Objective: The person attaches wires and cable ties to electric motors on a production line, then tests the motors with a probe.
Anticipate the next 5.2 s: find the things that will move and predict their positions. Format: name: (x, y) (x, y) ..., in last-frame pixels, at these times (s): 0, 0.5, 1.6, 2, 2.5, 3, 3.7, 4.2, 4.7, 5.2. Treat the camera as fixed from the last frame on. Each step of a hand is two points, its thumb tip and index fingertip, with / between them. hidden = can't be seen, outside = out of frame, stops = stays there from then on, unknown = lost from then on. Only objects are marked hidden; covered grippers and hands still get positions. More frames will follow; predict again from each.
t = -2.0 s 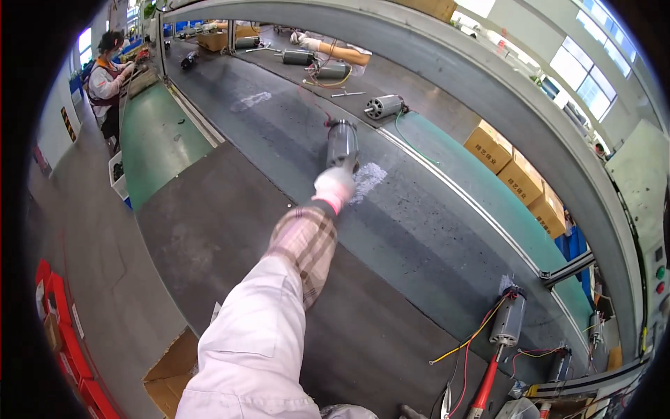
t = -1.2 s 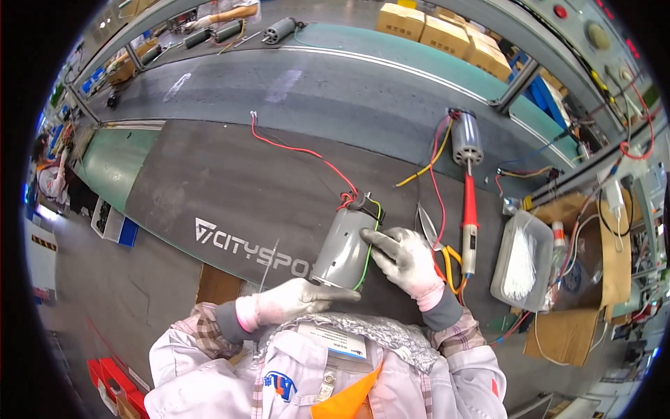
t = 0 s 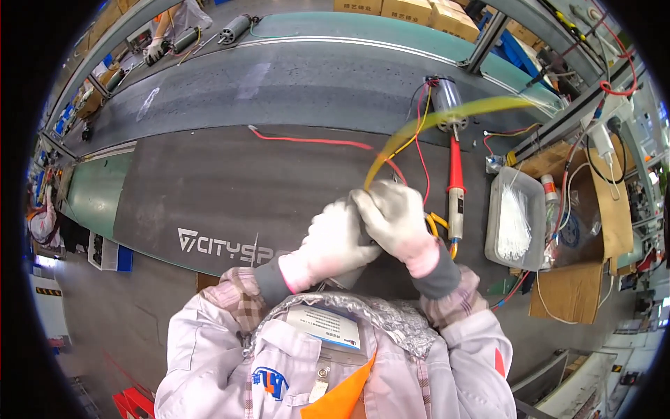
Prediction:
grey cylindrical motor with wires: (349, 270) (353, 240) (332, 236) (339, 233) (338, 239) (335, 239) (330, 235) (327, 234) (328, 236) (329, 240)
white cable tie: hidden hidden hidden (506, 183) (397, 197) (391, 198) (360, 186) (355, 162) (364, 184) (368, 185)
left hand: (374, 242)/(353, 200) (356, 236)/(350, 205) (346, 195)/(341, 182) (352, 196)/(357, 188) (370, 203)/(365, 198) (369, 195)/(361, 195) (364, 169)/(348, 182) (343, 167)/(343, 147) (347, 179)/(355, 171) (355, 183)/(361, 174)
right hand: (358, 198)/(361, 202) (403, 185)/(400, 169) (386, 208)/(385, 182) (501, 190)/(506, 193) (422, 216)/(421, 207) (431, 212)/(429, 204) (358, 205)/(370, 209) (354, 190)/(359, 189) (368, 194)/(364, 192) (367, 191)/(364, 190)

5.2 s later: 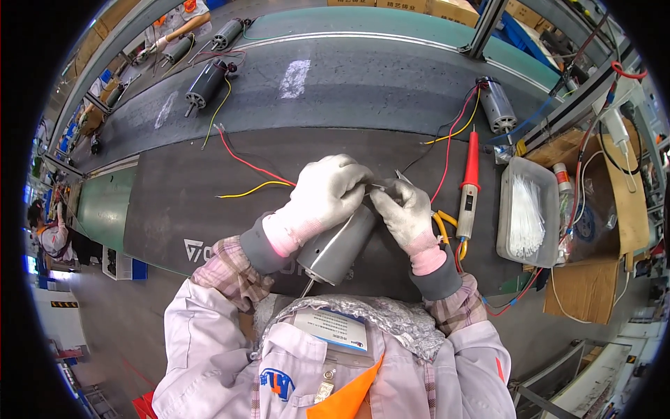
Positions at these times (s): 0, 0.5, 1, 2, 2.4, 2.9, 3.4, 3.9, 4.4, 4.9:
grey cylindrical motor with wires: (338, 244) (339, 245) (340, 247) (345, 252) (343, 249) (341, 246) (341, 246) (341, 246) (341, 246) (363, 177)
scissors with red and yellow handles: (437, 217) (437, 217) (437, 217) (437, 217) (437, 217) (429, 212) (435, 213) (410, 244) (435, 217) (431, 219)
white cable tie: (375, 186) hidden hidden (378, 200) (414, 203) (385, 154) (340, 149) (350, 162) hidden hidden
left hand: (360, 185)/(366, 175) (363, 190)/(369, 180) (366, 188)/(375, 179) (367, 213)/(364, 196) (391, 254)/(392, 243) (349, 195)/(349, 180) (349, 174)/(351, 175) (353, 175)/(359, 171) (276, 258)/(275, 196) (350, 218)/(342, 150)
right hand: (374, 192)/(371, 191) (374, 192)/(371, 189) (379, 191)/(374, 194) (402, 180)/(381, 180) (424, 155)/(410, 155) (436, 223)/(443, 204) (422, 255)/(431, 202) (414, 271)/(415, 224) (423, 237)/(438, 224) (382, 197)/(381, 198)

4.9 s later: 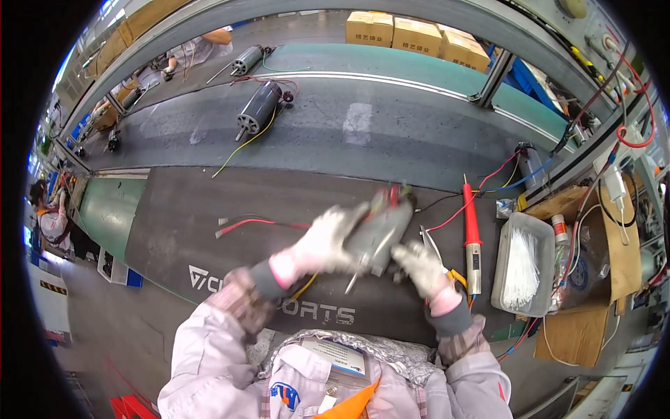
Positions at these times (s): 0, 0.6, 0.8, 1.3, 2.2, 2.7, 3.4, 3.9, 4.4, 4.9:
grey cylindrical motor with wires: (379, 233) (401, 128) stops
grey cylindrical motor with wires: (260, 107) (260, 107) (260, 107) (260, 107) (260, 107) (260, 107) (260, 107) (258, 103) (268, 207) (311, 336)
red and grey test probe: (472, 240) (472, 240) (472, 240) (472, 240) (462, 227) (441, 214) (450, 229) stops
blue test lead with clip: (526, 178) (517, 179) (464, 236) (491, 314) (488, 305) (495, 301) (521, 192) stops
left hand: (363, 267)/(360, 203) (346, 222)/(348, 229) (350, 248)/(356, 256) (394, 237)/(397, 240) (391, 248)/(398, 247) (394, 246)/(400, 248) (296, 156)/(286, 123) (267, 127)/(241, 117) (265, 229)/(272, 234) (286, 289)/(291, 297)
right hand: (393, 250)/(391, 249) (467, 196)/(466, 188) (393, 264)/(391, 259) (399, 291)/(389, 283) (462, 253)/(467, 238) (456, 237)/(459, 217) (374, 290)/(375, 270) (372, 292)/(370, 276) (365, 282)/(369, 254) (347, 282)/(349, 269)

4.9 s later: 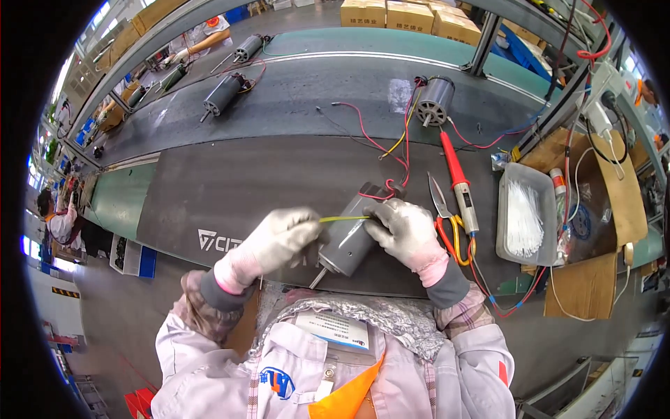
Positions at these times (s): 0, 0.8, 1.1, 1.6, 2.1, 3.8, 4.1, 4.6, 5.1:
grey cylindrical motor with wires: (353, 236) (365, 269) (370, 248) (370, 252) (366, 251) (357, 251) (359, 259) (354, 259) (348, 261)
left hand: (318, 225)/(321, 238) (390, 252)/(372, 226) (373, 240)/(368, 210) (380, 227)/(371, 204) (383, 220)/(376, 200) (364, 212)/(372, 204) (377, 218)/(385, 212) (379, 218)/(390, 200) (369, 216)/(379, 204)
right hand: (371, 224)/(372, 214) (350, 196)/(355, 186) (425, 196)/(424, 184) (401, 229)/(404, 203) (398, 227)/(400, 200) (521, 232)/(526, 233) (506, 237)/(517, 236) (537, 242)/(540, 235) (556, 246)/(556, 238)

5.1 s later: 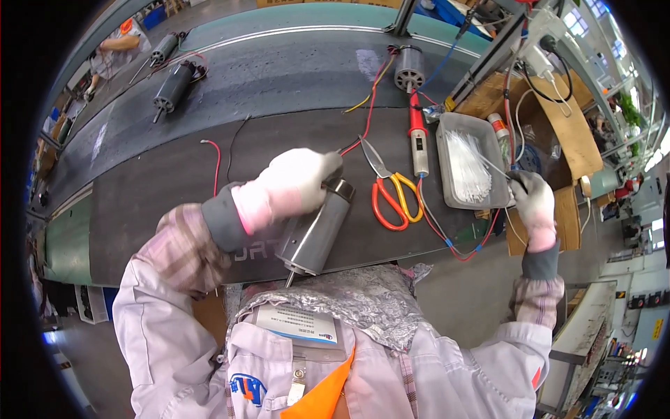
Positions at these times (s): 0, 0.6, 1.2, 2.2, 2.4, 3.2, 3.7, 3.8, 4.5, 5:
grey cylindrical motor with wires: (316, 233) (309, 239) (311, 237) (310, 245) (312, 246) (317, 246) (320, 247) (309, 239) stops
white cable tie: (490, 163) (334, 166) (332, 162) hidden hidden (378, 201) (343, 161) (334, 143) (320, 144) (296, 150)
left hand: (326, 185)/(333, 173) (329, 168)/(324, 169) (317, 177)/(320, 170) (334, 189)/(341, 180) (340, 193)/(343, 182) (360, 234)/(362, 228) (328, 230)/(335, 209) (317, 215)/(318, 191) (317, 177)/(315, 180) (313, 170)/(319, 169)
right hand: (510, 185)/(509, 178) (327, 198)/(341, 199) (331, 184)/(333, 186) (344, 189)/(338, 190) (357, 190)/(356, 193) (377, 165)/(366, 172) (369, 171)/(375, 153) (387, 189)/(395, 162) (447, 231)/(449, 209) (382, 208)/(388, 172)

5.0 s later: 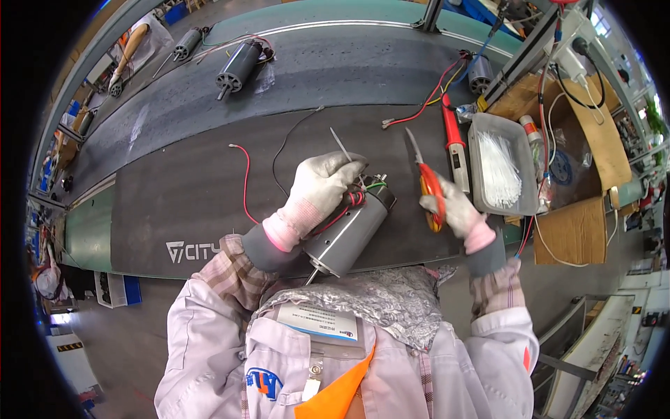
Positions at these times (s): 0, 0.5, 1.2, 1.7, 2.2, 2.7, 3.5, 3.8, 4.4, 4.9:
grey cylindrical motor with wires: (349, 230) (349, 230) (349, 230) (363, 104) (348, 70) stops
scissors with red and yellow handles: (425, 172) (410, 230) (420, 190) stops
blue test lead with clip: (468, 65) (468, 65) (468, 65) (468, 65) (459, 63) (458, 236) (462, 268) (445, 253) (383, 118) (373, 201)
left hand: (358, 165)/(362, 165) (357, 165)/(361, 161) (294, 276)/(293, 203) (357, 140)/(330, 103) (293, 178)/(296, 187) (323, 195)/(337, 206) (338, 201)/(353, 203) (329, 196)/(341, 196) (301, 185)/(318, 186) (266, 185)/(288, 183)
right hand: (421, 205)/(426, 170) (417, 261)/(417, 210) (394, 234)/(407, 231) (379, 137)/(385, 121) (414, 97)/(419, 94) (362, 238)/(349, 228) (349, 257)/(336, 248) (351, 256)/(350, 210) (392, 187)/(385, 125) (331, 234)/(331, 225)

